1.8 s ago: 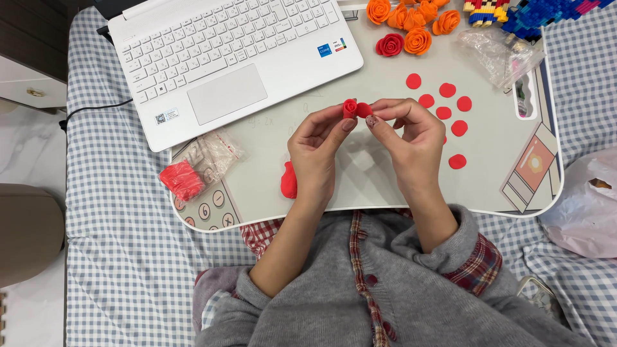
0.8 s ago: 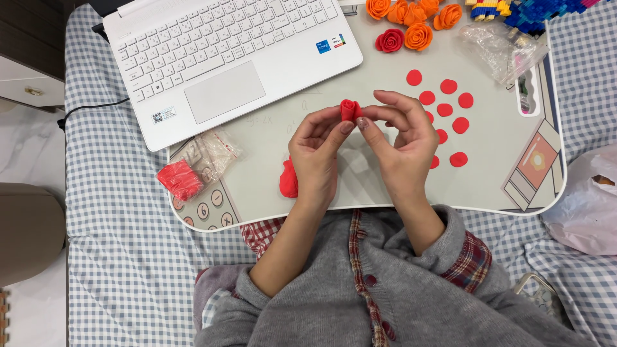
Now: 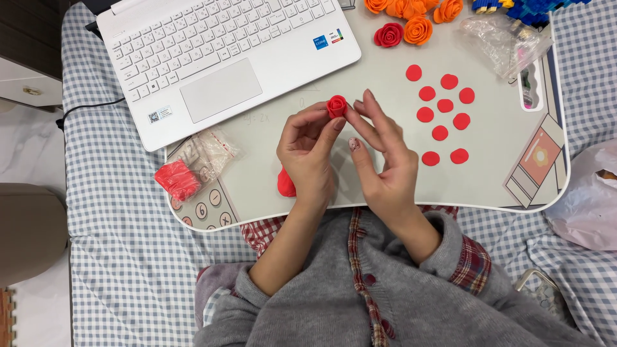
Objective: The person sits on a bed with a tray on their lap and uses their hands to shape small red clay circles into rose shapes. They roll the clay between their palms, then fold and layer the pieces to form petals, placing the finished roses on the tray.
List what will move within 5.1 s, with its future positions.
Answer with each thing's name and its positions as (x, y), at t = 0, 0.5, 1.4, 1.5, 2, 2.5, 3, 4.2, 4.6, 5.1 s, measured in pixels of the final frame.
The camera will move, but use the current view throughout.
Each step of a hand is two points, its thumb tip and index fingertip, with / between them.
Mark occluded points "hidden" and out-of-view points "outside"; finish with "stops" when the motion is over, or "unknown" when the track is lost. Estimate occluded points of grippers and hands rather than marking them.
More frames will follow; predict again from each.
red clay rose: (336, 106) (360, 121) (358, 114) (357, 114) (345, 107) (348, 107) (346, 105) (367, 114) (356, 112) (355, 113)
red clay disc: (414, 72) (414, 72) (413, 73) (411, 78) (373, 95) (364, 108) (360, 110) hidden hidden hidden
left hand: (340, 119)/(325, 112) (360, 130)/(352, 112) (355, 129)/(353, 109) (352, 129)/(351, 109) (346, 124)/(338, 102) (349, 123)/(340, 102) (347, 119)/(340, 100) (357, 128)/(355, 115) (353, 128)/(345, 102) (355, 129)/(349, 107)
right hand: (352, 139)/(365, 98) (375, 108)/(371, 92) (428, 69)/(414, 60) (420, 70)/(413, 66) (380, 98)/(387, 92) (369, 113)/(373, 111) (361, 119)/(369, 110) (377, 122)/(370, 109) (434, 93)/(435, 81) (433, 105)/(434, 94)

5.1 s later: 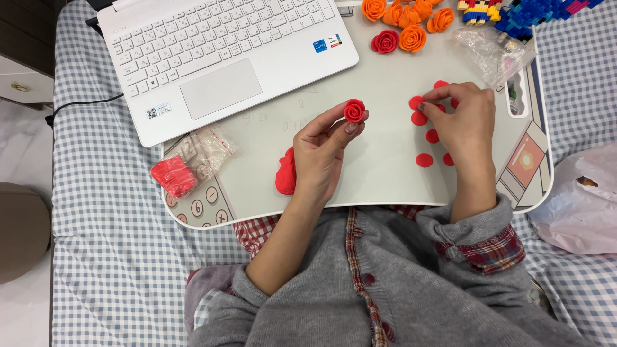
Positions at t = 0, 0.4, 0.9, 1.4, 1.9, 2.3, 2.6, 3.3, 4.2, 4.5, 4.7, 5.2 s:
red clay rose: (355, 111) (356, 110) (354, 107) (351, 106) (357, 111) (373, 126) (380, 128) (376, 120) (355, 111) (348, 107) stops
red clay disc: (416, 103) (381, 102) (369, 105) (366, 107) hidden hidden hidden hidden hidden hidden hidden hidden
red clay disc: (418, 118) (356, 90) (349, 81) (349, 81) (349, 81) (349, 81) (349, 81) (349, 81) (357, 85) (365, 95) (368, 106) (369, 107)
left hand: (355, 126)/(349, 105) (356, 124)/(350, 103) (355, 122)/(348, 102) (353, 120)/(347, 102) (358, 124)/(351, 105) (366, 135)/(361, 115) (370, 139)/(368, 119) (363, 131)/(365, 113) (349, 127)/(347, 108) (347, 120)/(342, 100) (348, 120)/(342, 101) (348, 119)/(338, 103)
right hand: (427, 107)/(428, 97) (384, 106)/(393, 107) (375, 111)/(380, 113) (375, 110)/(373, 98) (365, 115)/(370, 109) (403, 100)/(385, 103) (385, 110)/(378, 107) (369, 82)/(364, 78) (357, 92)/(365, 89) (359, 101)/(369, 93) (357, 114)/(371, 108) (355, 113)/(368, 111)

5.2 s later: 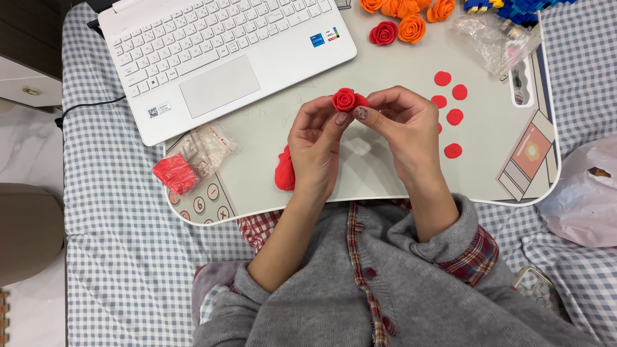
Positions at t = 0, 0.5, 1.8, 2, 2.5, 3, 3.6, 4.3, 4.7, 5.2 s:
red clay rose: (344, 100) (342, 99) (354, 108) (352, 108) (352, 107) (361, 112) (363, 110) (359, 108) (355, 106) (353, 108)
red clay disc: (440, 127) (440, 127) (440, 127) (440, 127) (440, 127) (440, 127) (436, 129) (377, 107) (370, 107) (364, 113)
left hand: (344, 114)/(334, 98) (341, 115)/(332, 100) (339, 118)/(343, 104) (340, 118)/(342, 103) (343, 121)/(340, 103) (354, 125)/(352, 105) (359, 126)/(354, 102) (361, 124)/(349, 100) (357, 123)/(346, 101) (354, 124)/(344, 104)
right hand: (351, 108)/(364, 105) (351, 110)/(363, 103) (354, 114)/(365, 109) (353, 115)/(366, 108) (360, 116)/(369, 103) (434, 82)/(428, 76) (439, 129)/(441, 124) (379, 113)/(386, 114) (369, 114)/(378, 114) (368, 116)/(371, 111)

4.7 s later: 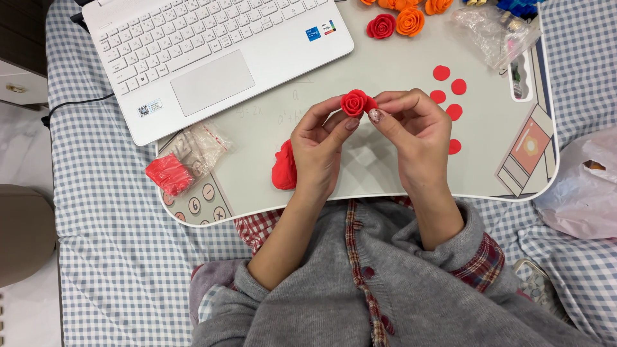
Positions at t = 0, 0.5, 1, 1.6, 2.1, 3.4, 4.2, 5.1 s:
red clay rose: (354, 103) (352, 105) (355, 109) (359, 115) (368, 118) (382, 108) (376, 126) (360, 115)
red clay disc: (441, 73) (441, 73) (441, 73) (441, 73) (441, 73) (436, 76) (453, 69) (405, 107)
left hand: (356, 120)/(345, 97) (354, 121)/(342, 100) (361, 124)/(347, 105) (359, 126)/(348, 109) (364, 129)/(356, 110) (370, 124)/(372, 104) (371, 144)/(370, 118) (357, 132)/(351, 108)
right hand: (368, 112)/(378, 112) (368, 114)/(371, 108) (364, 116)/(367, 112) (376, 106)/(368, 96) (383, 99)/(375, 89) (450, 76)/(443, 63) (458, 74)/(459, 70) (413, 114)/(418, 108)

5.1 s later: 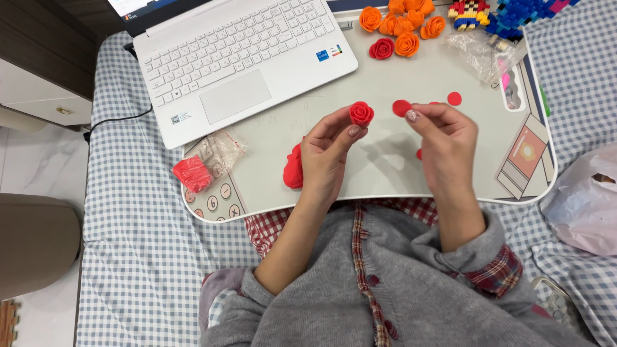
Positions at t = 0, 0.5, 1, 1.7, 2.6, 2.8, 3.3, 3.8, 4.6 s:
red clay disc: (401, 108) (373, 116) (369, 115) hidden hidden hidden hidden hidden hidden
red clay disc: (419, 154) (419, 154) (419, 154) (419, 154) (419, 154) (419, 154) (419, 154) (419, 154) (378, 116)
left hand: (358, 128)/(353, 108) (357, 129)/(346, 110) (357, 128)/(345, 113) (363, 131)/(354, 116) (357, 130)/(351, 119) (357, 132)/(351, 119) (362, 134)/(355, 117) (359, 133)/(358, 120) (358, 132)/(353, 115)
right hand: (407, 113)/(412, 109) (377, 123)/(380, 121) (371, 123)/(375, 120) (368, 123)/(370, 119) (368, 128)/(373, 112) (366, 128)/(376, 108) (381, 122)/(380, 109) (437, 149)/(436, 142) (379, 122)/(384, 117)

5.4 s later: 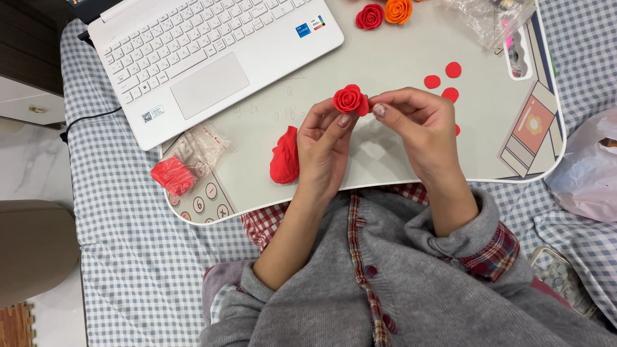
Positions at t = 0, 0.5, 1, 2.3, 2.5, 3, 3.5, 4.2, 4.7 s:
red clay rose: (348, 99) (358, 104) (360, 105) (363, 88) (361, 88) (355, 88) (352, 87) (340, 87) (338, 86)
red clay disc: (457, 129) (457, 129) (457, 129) (449, 136) (448, 135) (447, 131) (438, 101) (355, 94) (349, 93)
left hand: (349, 116)/(342, 99) (356, 122)/(351, 103) (358, 123)/(350, 106) (359, 108)/(350, 92) (357, 109)/(347, 93) (351, 107)/(344, 92) (352, 107)/(341, 77) (345, 104)/(330, 85) (342, 103)/(326, 88)
right hand: (372, 105)/(371, 101) (364, 111)/(374, 107) (362, 114)/(372, 111) (455, 134)/(458, 129) (454, 134)/(459, 129) (457, 130)/(458, 126) (449, 102)/(456, 90) (367, 98)/(375, 86) (359, 97)/(366, 90)

